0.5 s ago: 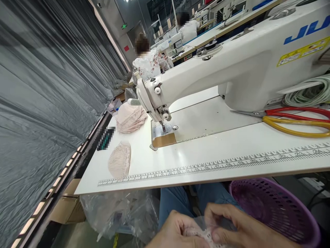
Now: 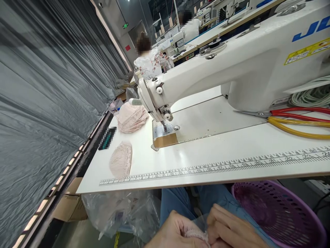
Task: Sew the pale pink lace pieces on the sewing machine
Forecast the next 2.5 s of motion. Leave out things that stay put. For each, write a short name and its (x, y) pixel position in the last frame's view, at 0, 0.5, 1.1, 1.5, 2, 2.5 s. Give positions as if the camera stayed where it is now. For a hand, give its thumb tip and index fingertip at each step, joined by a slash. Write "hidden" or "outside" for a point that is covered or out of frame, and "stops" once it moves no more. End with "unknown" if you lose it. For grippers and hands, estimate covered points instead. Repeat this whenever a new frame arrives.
pale pink lace piece with sheer mesh edge: (197, 234) (211, 236) (205, 242) (199, 240) (196, 240) (198, 243)
left hand: outside outside outside (192, 242)/(177, 245) outside/(178, 243) outside
right hand: (207, 238)/(207, 235) (260, 212)/(257, 208) outside outside outside outside

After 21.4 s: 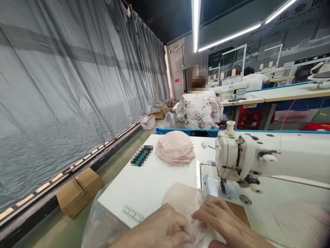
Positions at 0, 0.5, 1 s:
pale pink lace piece with sheer mesh edge: (185, 208) outside hidden

